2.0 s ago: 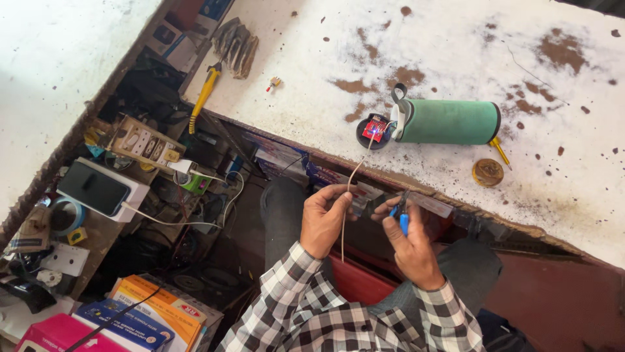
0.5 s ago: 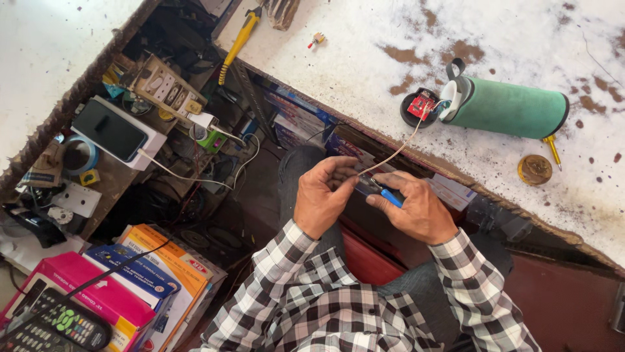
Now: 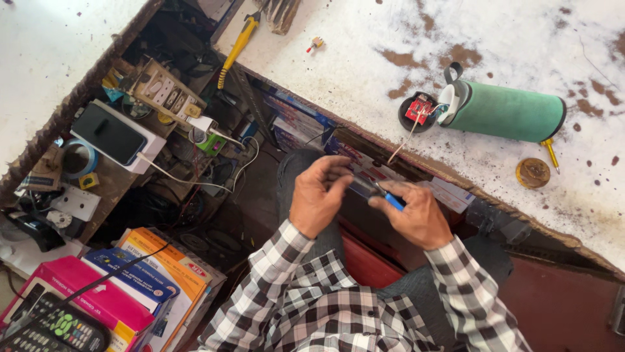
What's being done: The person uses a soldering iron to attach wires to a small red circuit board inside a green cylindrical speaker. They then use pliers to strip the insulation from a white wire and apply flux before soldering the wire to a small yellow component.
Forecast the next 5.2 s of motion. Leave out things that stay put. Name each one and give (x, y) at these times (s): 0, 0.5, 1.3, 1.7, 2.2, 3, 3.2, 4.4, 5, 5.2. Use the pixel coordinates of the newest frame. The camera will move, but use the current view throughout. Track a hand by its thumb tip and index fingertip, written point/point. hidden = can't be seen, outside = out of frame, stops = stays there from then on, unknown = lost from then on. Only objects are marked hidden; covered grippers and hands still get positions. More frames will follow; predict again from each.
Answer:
blue-handled cutting pliers: (389, 197) (414, 237) outside outside (504, 215) (470, 190) (451, 194) (418, 213) stops
white wire: (400, 148) (400, 148) (405, 148) (407, 149) (421, 136) (427, 174) (405, 160) (407, 154) stops
short white wire offcut: hidden (369, 225) (618, 182) stops
left hand: (348, 177)/(348, 161) (374, 208)/(380, 205) (390, 184)/(400, 170) (391, 184)/(403, 170) (408, 167)/(432, 159) (408, 171)/(426, 166) (404, 179)/(422, 175) (405, 177)/(408, 180) (405, 178)/(408, 181) (405, 182)/(408, 185)
right hand: (369, 203)/(377, 188) (398, 235)/(401, 222) outside outside (476, 203)/(489, 196) (445, 181)/(451, 174) (426, 188)/(433, 182) (400, 210)/(403, 196) stops

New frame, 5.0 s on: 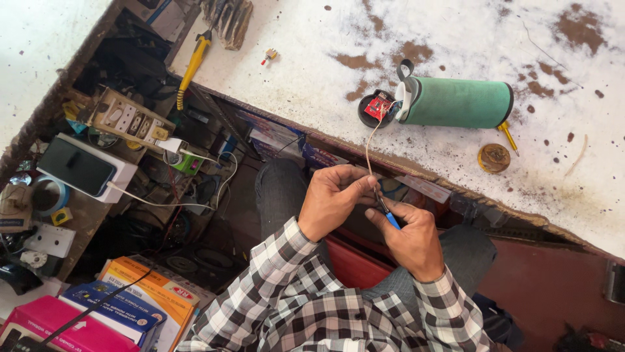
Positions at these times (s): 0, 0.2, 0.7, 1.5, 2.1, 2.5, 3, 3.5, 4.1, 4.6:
blue-handled cutting pliers: (388, 213) (388, 215) (387, 216) (431, 199) (443, 163) (440, 160) (438, 171) (419, 196) (411, 196) (440, 195)
white wire: (368, 152) (370, 154) (369, 154) (384, 131) (389, 129) (388, 123) (385, 131) (385, 139) (390, 138) (371, 139)
left hand: (371, 179)/(375, 181) (372, 183)/(375, 185) (372, 183)/(375, 184) (388, 188)/(401, 167) (409, 159)/(409, 153) (401, 154)/(403, 147) (401, 158)/(405, 158) (403, 172)/(403, 168) (397, 175)/(401, 170) (374, 164)/(382, 155)
right hand: (369, 213)/(372, 196) (369, 215)/(372, 198) (369, 214)/(372, 199) (410, 185)/(416, 179) (421, 155)/(415, 157) (418, 152)/(409, 155) (419, 160)/(413, 161) (401, 187)/(402, 180) (398, 190)/(398, 187) (425, 184)/(423, 186)

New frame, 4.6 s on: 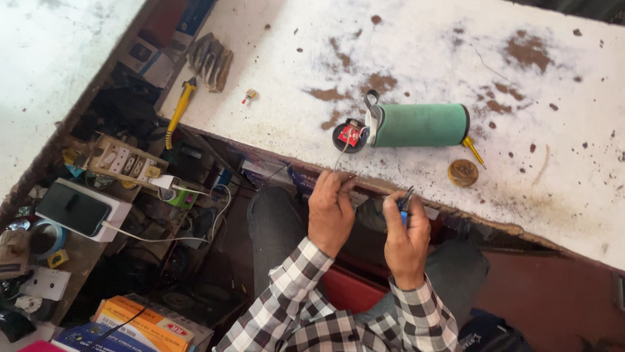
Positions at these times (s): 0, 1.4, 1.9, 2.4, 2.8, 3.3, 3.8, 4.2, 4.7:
blue-handled cutting pliers: (403, 209) (385, 214) (543, 191) (550, 178) stops
green cylindrical speaker: (418, 125) (418, 125) (418, 125) (420, 125) (425, 132) (428, 130) (422, 138) (427, 119) (426, 115)
black cap with red circuit board: (350, 136) (350, 136) (350, 136) (353, 135) (356, 126) (360, 127) (356, 125) (358, 117) (354, 119)
white wire: (338, 161) (350, 155) (326, 164) (341, 153) (371, 135) (366, 140) (362, 137) (360, 135) (339, 151)
yellow screwdriver: (473, 150) (473, 150) (473, 150) (473, 150) (473, 150) (470, 119) (487, 97) (488, 114) (488, 114)
left hand: (343, 184)/(349, 175) (350, 203)/(352, 194) (336, 186)/(336, 182) (344, 177)/(345, 173) (393, 170)/(394, 165) (389, 167)/(392, 163) (387, 172)/(393, 167) (384, 155)/(389, 150) (387, 149)/(390, 145)
right hand: (390, 200)/(389, 202) (373, 198)/(374, 200) (528, 183)/(550, 180) (469, 143)/(456, 95) (475, 151)/(464, 118) (480, 119)/(482, 112) (456, 133)/(439, 115) (467, 133)/(461, 98) (446, 144)/(450, 98)

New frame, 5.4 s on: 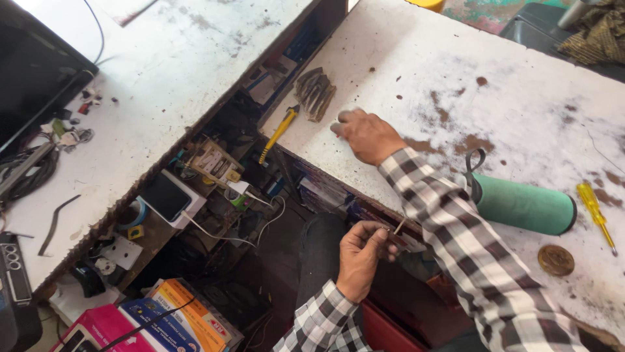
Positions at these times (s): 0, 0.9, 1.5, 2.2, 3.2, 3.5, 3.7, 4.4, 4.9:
white wire: (399, 226) (441, 214) (459, 211) (481, 219) (471, 216) (471, 216) (470, 217) (443, 217) (454, 218)
round flux tin: (556, 260) (556, 260) (552, 260) (504, 260) (495, 260) (492, 261) (505, 260) (558, 249) (558, 249)
small yellow switch with red tip: hidden (508, 247) (537, 255) (537, 255) (537, 255) (537, 255) (537, 255) (519, 250) (514, 262)
left hand: (383, 231)/(386, 230) (467, 253)/(469, 248) (495, 263)/(494, 257) (510, 258)/(506, 251) (495, 255)/(488, 253) (496, 256)/(489, 254) (499, 259)/(488, 256) (460, 263)/(460, 259) (486, 256)/(488, 258)
right hand: (342, 132)/(334, 129) (506, 250)/(512, 250) (551, 269)/(589, 258) (510, 276)/(547, 259) (502, 281)/(542, 262) (500, 283)/(539, 263) (509, 278)/(550, 264) (504, 255)/(526, 248) (515, 266)/(514, 259)

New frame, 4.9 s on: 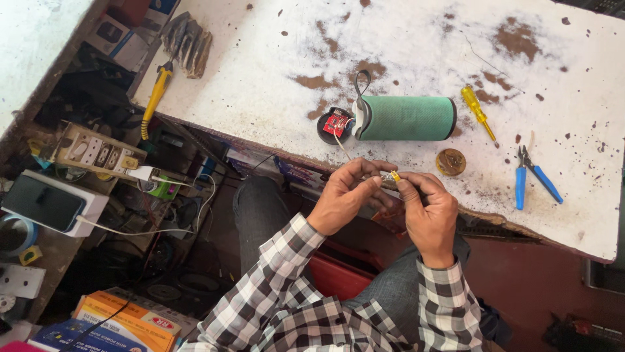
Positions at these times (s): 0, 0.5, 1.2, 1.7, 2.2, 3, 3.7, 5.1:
white wire: (344, 150) (342, 145) (340, 144) (343, 134) (349, 135) (359, 138) stops
small yellow switch with red tip: (393, 176) (384, 176) (379, 170) (384, 158) (391, 160) (403, 164) stops
yellow soldering iron: (158, 90) (158, 90) (158, 90) (162, 74) (368, 144) (452, 255) (451, 250) (448, 250)
left hand: (376, 179)/(379, 181) (371, 178)/(370, 180) (373, 174)/(376, 168) (376, 169)/(377, 168) (383, 169)/(384, 167) stops
right hand: (401, 181)/(401, 176) (391, 179)/(394, 175) (312, 186)/(311, 173) (168, 125)/(162, 98) (397, 155)/(372, 128) (436, 241)/(444, 227) (431, 237)/(439, 223) (430, 236)/(437, 223)

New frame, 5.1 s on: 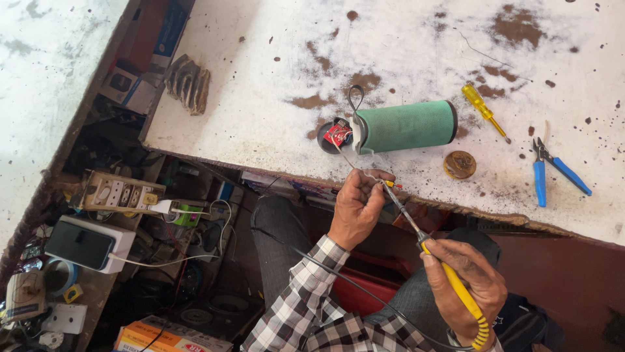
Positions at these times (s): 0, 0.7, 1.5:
yellow soldering iron: (447, 270) (484, 269) (452, 273)
right hand: (429, 255)/(433, 242) (474, 254)/(476, 243) (432, 256)/(437, 243)

